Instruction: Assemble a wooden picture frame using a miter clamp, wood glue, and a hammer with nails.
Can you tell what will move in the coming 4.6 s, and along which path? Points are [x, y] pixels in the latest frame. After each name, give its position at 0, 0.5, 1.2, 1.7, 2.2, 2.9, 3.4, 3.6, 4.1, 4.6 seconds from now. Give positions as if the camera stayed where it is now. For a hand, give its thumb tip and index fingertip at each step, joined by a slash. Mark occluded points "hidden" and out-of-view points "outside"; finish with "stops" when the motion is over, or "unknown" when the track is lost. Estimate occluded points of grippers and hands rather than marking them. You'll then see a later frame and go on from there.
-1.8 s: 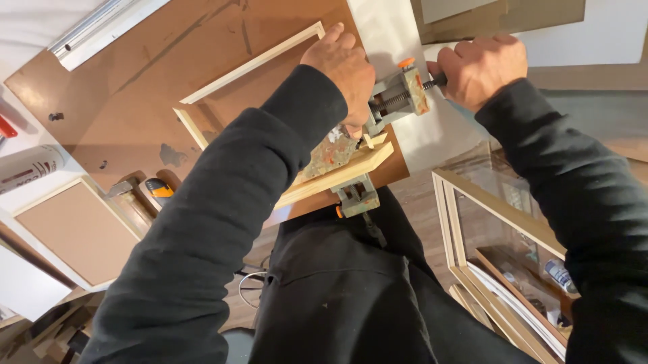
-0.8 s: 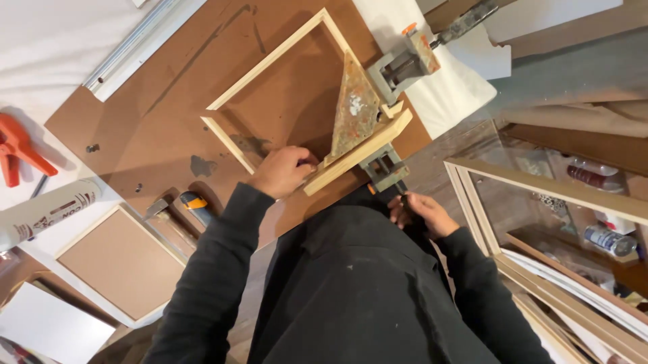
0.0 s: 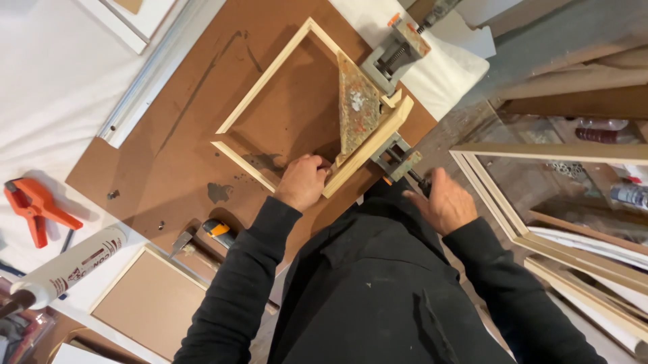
light wooden picture frame: [304, 111] [303, 113] [308, 109] [307, 106] [310, 103] [317, 100] [309, 107] [311, 107] [302, 113] [303, 117]
gray metal miter clamp: [387, 105] [390, 105] [390, 105] [390, 105] [390, 105] [388, 97] [392, 97] [386, 102] [392, 120] [392, 120]
mitered wooden spacer strip: [370, 148] [371, 150] [364, 159] [362, 157] [359, 154] [350, 152] [350, 152] [350, 152] [350, 152] [356, 162]
right hand: [409, 191]/[432, 174] [372, 169]/[403, 113] [375, 163]/[399, 124] [375, 163]/[398, 125] [379, 164]/[391, 134] [436, 189]/[444, 180] [427, 183]/[437, 183] [413, 187]/[431, 186] [423, 155]/[437, 153] [412, 111]/[424, 98]

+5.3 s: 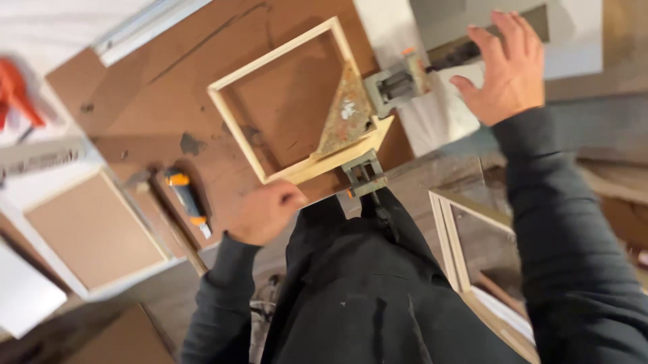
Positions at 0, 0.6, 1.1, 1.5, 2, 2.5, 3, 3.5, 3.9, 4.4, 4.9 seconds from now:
light wooden picture frame: [292, 101] [330, 94] [330, 110] [316, 98] [306, 84] [297, 67] stops
gray metal miter clamp: [373, 121] [381, 154] [376, 165] [359, 152] [350, 143] [356, 141] [343, 130] stops
paint-stained triangular block: [347, 114] [370, 133] [366, 145] [349, 131] [338, 124] [332, 111] stops
mitered wooden spacer strip: [334, 160] [322, 157] [320, 167] [304, 154] [288, 146] [273, 129] stops
wooden-handled hammer: [174, 222] [174, 222] [174, 222] [174, 222] [174, 222] [174, 222] [174, 222] [174, 222] [174, 222] [200, 199] [336, 173]
small metal nail: hidden hidden hidden hidden hidden hidden hidden hidden [179, 256] [192, 255] [318, 223]
left hand: [299, 194]/[298, 195] [352, 241]/[341, 246] [336, 233]/[328, 224] [328, 216]/[312, 218] [293, 206]/[284, 209] [161, 155]/[158, 147] [164, 137]/[160, 138] [161, 194]/[152, 184] [171, 257]/[162, 250] [193, 259]/[180, 261] [308, 228]/[303, 228]
right hand: [460, 75]/[476, 32] [455, 158]/[473, 146] [444, 172]/[454, 169] [430, 165]/[438, 150] [418, 160]/[428, 152] [425, 163]/[440, 155] [378, 175]/[385, 168] [251, 257]/[252, 238] [231, 249]/[235, 254] [214, 235]/[224, 237] [324, 217]/[322, 219]

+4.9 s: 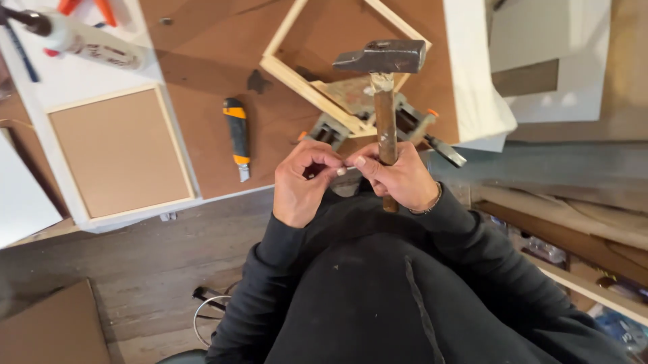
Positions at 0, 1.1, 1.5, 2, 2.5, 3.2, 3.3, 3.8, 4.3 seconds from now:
wooden-handled hammer: [385, 113] [436, 134] [449, 172] [402, 214] [396, 202] [393, 165] [391, 163] [388, 154] [388, 150]
left hand: [338, 172]/[336, 168] [376, 153]/[378, 147] [359, 107]/[356, 113] [359, 109]/[357, 114] [358, 109]/[356, 117] [358, 115]/[359, 117] [357, 114]/[358, 116] [355, 115]/[357, 115] [357, 110]/[354, 116]
right hand: [358, 160]/[352, 167] [402, 166]/[399, 164] [422, 198]/[422, 199] [388, 238]/[393, 241] [386, 235]/[404, 232] [389, 196]/[405, 179] [389, 193]/[404, 177] [387, 187]/[401, 170] [386, 182]/[401, 165]

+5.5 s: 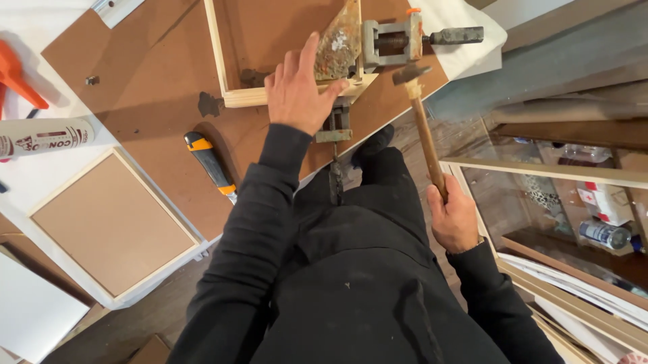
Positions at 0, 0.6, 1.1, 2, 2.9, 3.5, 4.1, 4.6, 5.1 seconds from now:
light wooden picture frame: [286, 25] [282, 29] [282, 29] [282, 29] [282, 29] [282, 29] [296, 27] [305, 48] [305, 48]
gray metal miter clamp: [356, 69] [354, 71] [354, 71] [354, 71] [354, 71] [354, 71] [358, 79] [363, 105] [359, 106]
paint-stained triangular block: [338, 47] [336, 50] [336, 50] [336, 50] [336, 50] [336, 50] [341, 59] [346, 82] [346, 82]
mitered wooden spacer strip: [265, 96] [265, 106] [265, 106] [265, 106] [265, 106] [265, 106] [305, 86] [308, 108] [308, 108]
wooden-handled hammer: [424, 129] [399, 121] [406, 115] [426, 110] [253, 128] [202, 190] [214, 208] stops
left hand: [345, 86]/[311, 36] [340, 80]/[323, 26] [338, 79]/[321, 24] [333, 79]/[317, 25] [273, 140]/[244, 106] [219, 201]/[181, 184] [340, 178]/[324, 169] [331, 189]/[317, 192] [329, 193]/[324, 190]
right hand: [432, 188]/[435, 178] [421, 186]/[425, 154] [424, 177]/[428, 147] [430, 178]/[444, 155] [358, 203]/[347, 178] [378, 171]/[373, 165] [462, 70]/[464, 51] [436, 116]/[454, 111] [441, 107]/[451, 104]

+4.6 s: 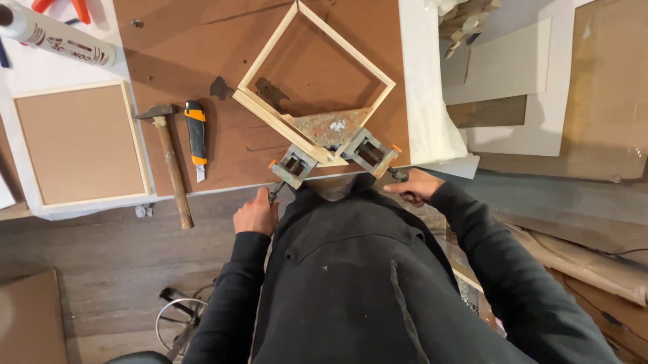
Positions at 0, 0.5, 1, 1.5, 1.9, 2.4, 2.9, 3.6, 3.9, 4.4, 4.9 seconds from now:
light wooden picture frame: [317, 81] [317, 81] [317, 81] [317, 81] [317, 81] [317, 81] [317, 81] [317, 81] [317, 81] [311, 82] [318, 61]
gray metal miter clamp: [334, 150] [331, 148] [329, 146] [329, 148] [328, 148] [328, 150] [321, 162] [303, 150] stops
paint-stained triangular block: [332, 127] [332, 127] [332, 127] [332, 127] [332, 127] [332, 127] [332, 127] [322, 132] [322, 130] [414, 113] [417, 115]
left hand: [277, 202]/[265, 198] [275, 204]/[273, 200] [271, 218]/[260, 203] [252, 204]/[267, 222] [257, 212]/[258, 214] [251, 201]/[261, 230] [301, 182]/[264, 159] [309, 174]/[282, 152] [310, 174]/[284, 152] [321, 141]/[304, 115] [312, 122]/[310, 97]
right hand: [388, 188]/[403, 191] [395, 183]/[405, 185] [421, 170]/[408, 192] [422, 176]/[421, 180] [423, 174]/[414, 183] [421, 181]/[419, 180] [364, 172]/[385, 138] [336, 161]/[347, 116] [332, 150]/[330, 100] [407, 142]/[445, 105] [433, 134]/[465, 110]

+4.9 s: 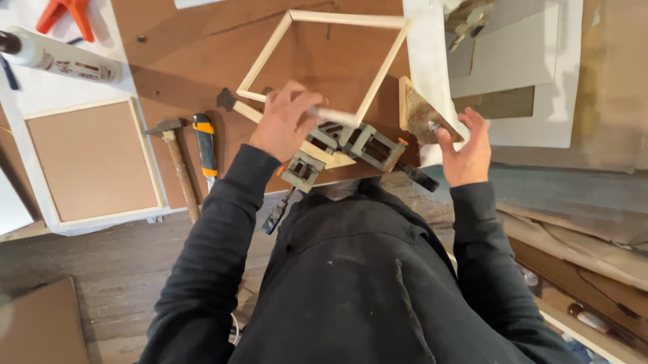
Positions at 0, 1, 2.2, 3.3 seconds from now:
light wooden picture frame: [324, 66] [363, 98] [418, 286] [256, 118]
paint-stained triangular block: [423, 115] [400, 129] stops
left hand: [321, 127]/[319, 102] [334, 97]/[342, 71] [355, 300]/[359, 270] outside/[41, 77]
right hand: [441, 133]/[472, 109] [358, 44]/[365, 21] unknown

